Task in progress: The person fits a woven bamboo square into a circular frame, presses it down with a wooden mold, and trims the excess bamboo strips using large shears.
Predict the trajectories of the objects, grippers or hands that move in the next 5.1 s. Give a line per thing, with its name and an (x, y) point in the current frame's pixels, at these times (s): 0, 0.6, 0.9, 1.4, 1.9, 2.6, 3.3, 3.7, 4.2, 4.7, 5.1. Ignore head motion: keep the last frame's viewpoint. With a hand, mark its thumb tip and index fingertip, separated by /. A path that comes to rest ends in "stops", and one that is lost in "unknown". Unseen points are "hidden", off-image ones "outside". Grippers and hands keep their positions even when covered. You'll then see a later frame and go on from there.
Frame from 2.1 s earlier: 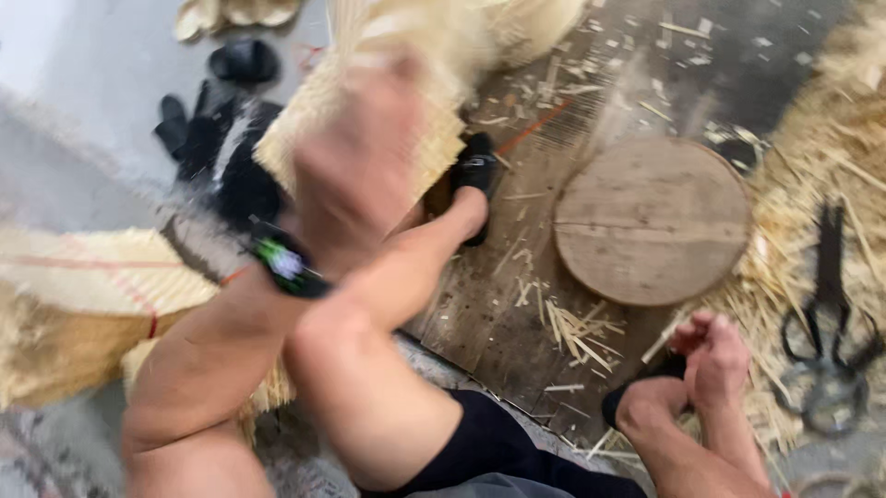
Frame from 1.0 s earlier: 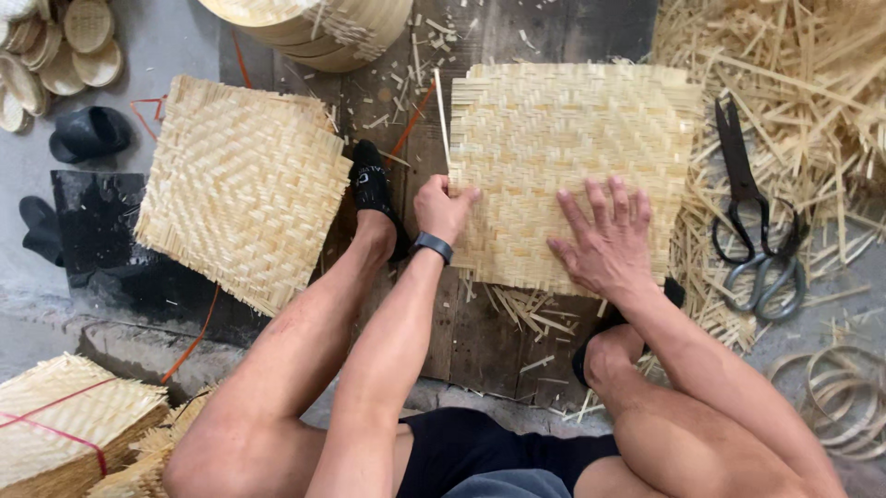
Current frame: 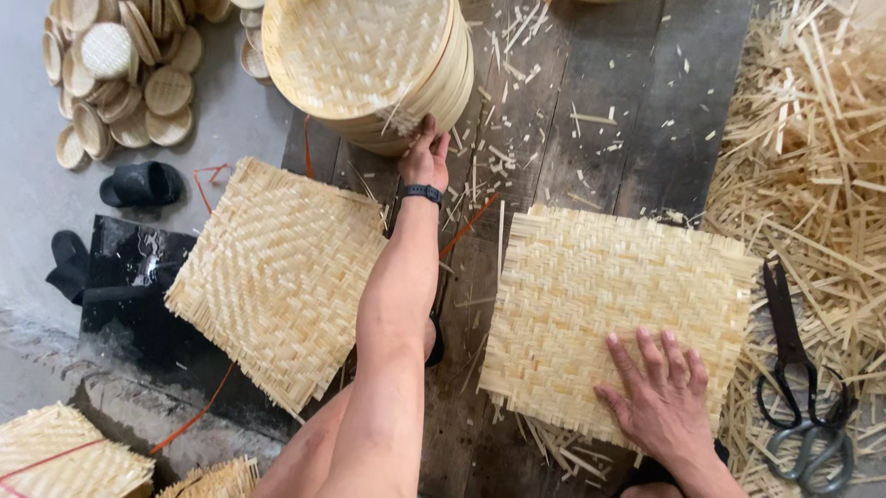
woven bamboo square mat: (616, 325) (623, 339) (686, 379) (628, 335) (636, 336) (617, 331) (616, 322) (611, 332) (624, 337) (617, 327) (621, 336)
stack of round bamboo trays: (368, 58) (480, 122) stops
left hand: (430, 123)/(420, 119) (522, 313)/(509, 302) (634, 443)/(634, 443) (514, 311)/(505, 299) (591, 389)/(587, 323) (581, 384)/(573, 329) (580, 381)/(571, 323) (575, 380)/(569, 325) (587, 387)/(579, 329) (582, 377)/(576, 322) (591, 375)/(576, 318)
right hand: (599, 392)/(613, 340) (597, 394)/(613, 346) (595, 397)/(616, 347) (596, 395)/(612, 345) (640, 379)/(657, 343) outside outside outside outside outside outside

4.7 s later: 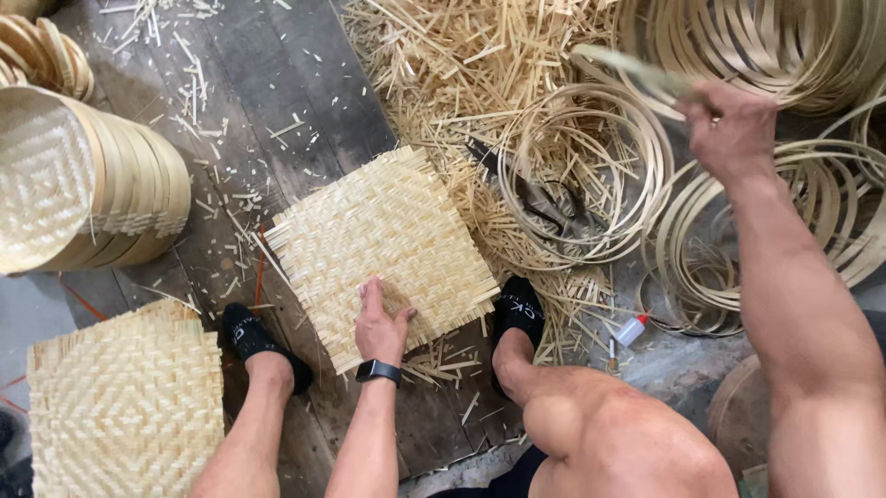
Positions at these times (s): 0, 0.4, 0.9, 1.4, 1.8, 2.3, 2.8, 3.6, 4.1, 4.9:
woven bamboo square mat: (381, 256) (382, 257) (377, 251) (374, 255) (361, 304) stops
circular bamboo hoop frame: (644, 76) (649, 182) (583, 181) (583, 219) (500, 247) (262, 249) (475, 392) (397, 311) (433, 323) (383, 285)
left hand: (411, 311)/(374, 277) (411, 303)/(374, 275) (402, 302)/(370, 271) (399, 304)/(366, 272) (356, 212)/(390, 211) (347, 259)/(353, 242) (267, 280)/(331, 306) (187, 322)/(259, 296) (232, 279)/(267, 320) (197, 253)/(217, 298)
right hand: (692, 103)/(679, 99) (825, 151)/(773, 184) (603, 189)/(598, 191) (698, 208)/(681, 241) (636, 179)/(629, 228) (374, 285)/(367, 232) (347, 280)/(393, 235) (370, 147)/(369, 135) (374, 207)/(437, 183) (453, 113)/(460, 164)

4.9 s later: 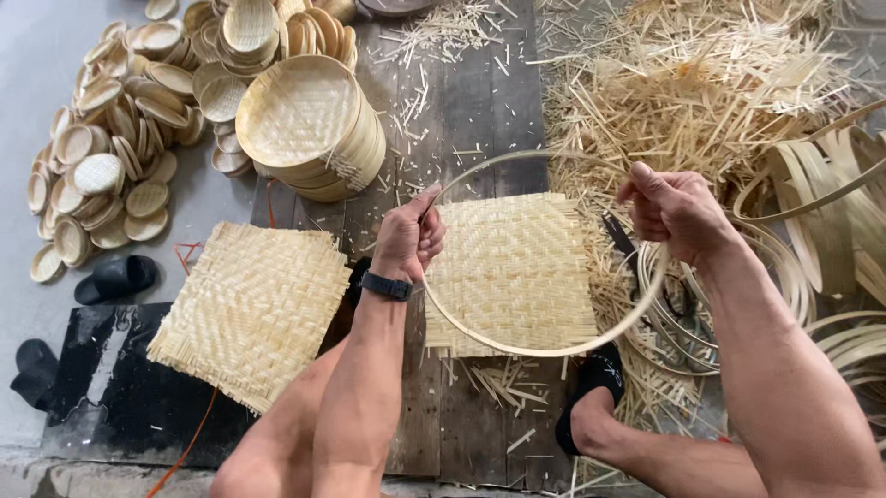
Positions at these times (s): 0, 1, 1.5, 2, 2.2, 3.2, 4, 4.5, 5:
woven bamboo square mat: (508, 274) (508, 274) (508, 274) (508, 274) (508, 274) (508, 274) (521, 254) (513, 261) (502, 287)
circular bamboo hoop frame: (543, 252) (509, 217) (503, 252) (508, 250) (507, 254) (502, 287) (513, 283) (503, 287) (497, 302)
left hand: (430, 184)/(423, 217) (405, 215)/(421, 227) (437, 271)/(430, 264) (440, 266)/(432, 259) (440, 270)/(433, 264) (441, 284)/(436, 283) (498, 219)/(496, 210) (495, 215)/(488, 224) (490, 229)/(478, 242)
right hand: (639, 163)/(627, 198) (608, 204)/(600, 212) (576, 252)/(576, 237) (578, 250)/(584, 244) (578, 257)/(584, 252) (572, 277)/(577, 276) (496, 331)/(485, 311) (516, 220)/(512, 224) (532, 247)/(526, 253)

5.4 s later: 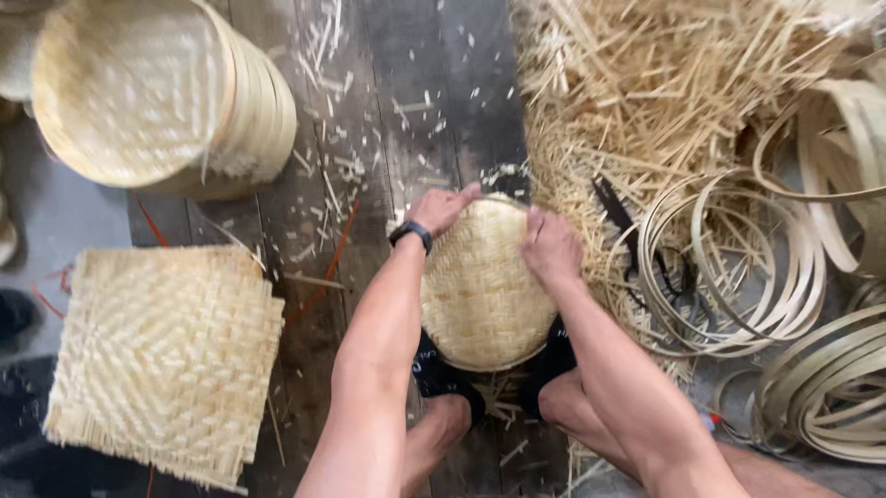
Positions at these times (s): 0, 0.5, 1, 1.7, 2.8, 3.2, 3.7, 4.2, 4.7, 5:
woven bamboo square mat: (485, 282) (483, 283) (483, 280) (461, 272) (484, 248) (486, 267) (486, 281) (487, 292) (474, 276) (473, 276)
round wooden mold: hidden hidden hidden hidden (488, 264) (487, 273) (485, 287) (485, 297) (473, 280) (472, 280)
circular bamboo hoop frame: (485, 282) (484, 282) (483, 279) (461, 272) (489, 261) (488, 274) (485, 286) (485, 297) (473, 280) (472, 280)
large black shears: (637, 242) (637, 242) (637, 242) (637, 242) (637, 242) (637, 242) (637, 242) (629, 252) (629, 306) (585, 284)
left hand: (476, 187)/(463, 208) (429, 212)/(420, 224) (392, 223)/(391, 218) (365, 284)/(356, 281) (348, 246)/(369, 238) (473, 277)/(416, 270) (459, 311)/(445, 266) (528, 278)/(458, 252) (527, 288)/(490, 243) (525, 289)/(491, 243)
right hand: (532, 205)/(538, 220) (539, 200)/(540, 222) (554, 205)/(568, 204) (580, 304)/(569, 277) (618, 225)/(567, 227) (535, 261)/(546, 228) (501, 293)/(491, 248) (630, 284)/(654, 258) (608, 325)/(650, 321) (596, 302)/(612, 293)

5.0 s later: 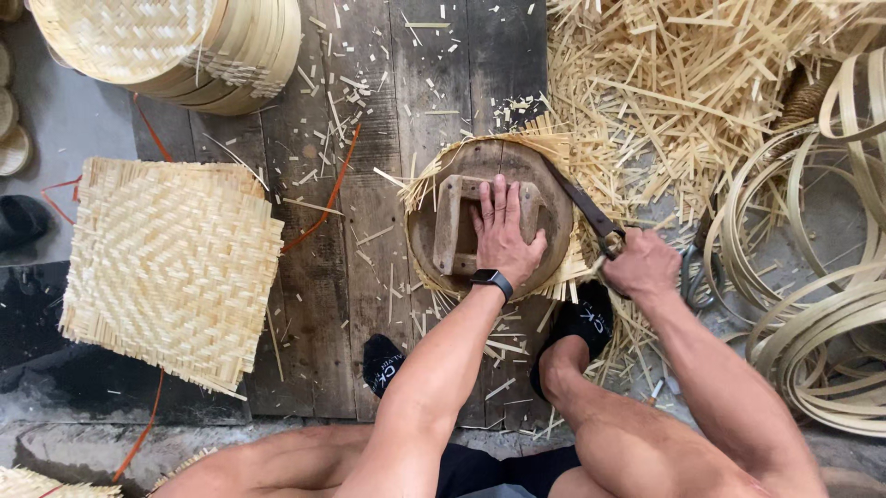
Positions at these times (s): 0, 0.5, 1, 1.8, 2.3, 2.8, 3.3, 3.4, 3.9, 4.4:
woven bamboo square mat: (490, 214) (494, 220) (493, 227) (495, 228) (487, 231) (478, 240) (470, 238) (468, 233) (471, 233) (474, 236)
round wooden mold: (489, 219) (492, 223) (493, 228) (495, 230) (487, 233) (478, 241) (471, 241) (467, 236) (473, 234) (475, 238)
circular bamboo hoop frame: (489, 219) (492, 223) (493, 228) (495, 230) (487, 233) (478, 241) (471, 241) (468, 236) (473, 234) (476, 238)
large black shears: (605, 232) (612, 200) (616, 203) (585, 183) (580, 186) (566, 194) (570, 193) (586, 196) (576, 198) (585, 201)
left hand: (542, 233)/(511, 181) (530, 252)/(523, 188) (518, 275)/(535, 217) (549, 249)/(493, 200) (530, 275)/(497, 208) (501, 298)/(496, 228) (471, 307)/(494, 241) (481, 286)/(480, 246) (520, 257)/(483, 192) (510, 286)/(508, 213)
right hand: (614, 254)/(632, 246) (629, 209)/(643, 215) (628, 211)/(649, 212) (583, 210)/(616, 194) (582, 192)/(607, 187) (587, 215)/(604, 209) (592, 206)/(605, 212) (605, 212)/(617, 215) (588, 214)/(610, 219) (603, 216)/(620, 222)

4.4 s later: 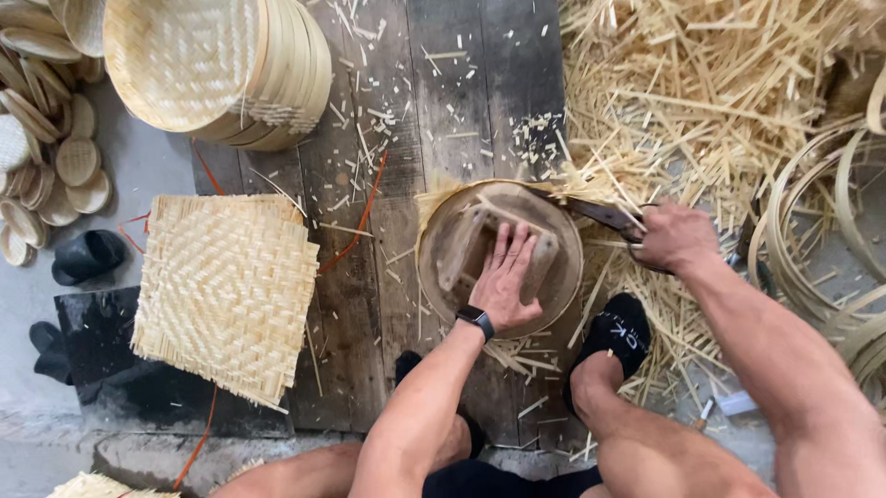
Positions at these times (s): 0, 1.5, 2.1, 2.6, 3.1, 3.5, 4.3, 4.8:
large black shears: (616, 219) (625, 218) (628, 221) (616, 215) (608, 215) (636, 185) (686, 202) (686, 202)
left hand: (536, 306)/(530, 234) (560, 274)/(514, 236) (555, 298)/(530, 244) (539, 312)/(534, 257) (513, 329)/(530, 276) (528, 319)/(535, 279) (563, 201)/(550, 197) (448, 220)/(443, 215)
right hand: (637, 233)/(658, 239) (646, 233)/(663, 238) (637, 230)/(673, 229) (629, 233)/(653, 214) (613, 241)/(651, 215) (637, 206)/(658, 219) (578, 259)/(586, 264) (617, 256)/(621, 244)

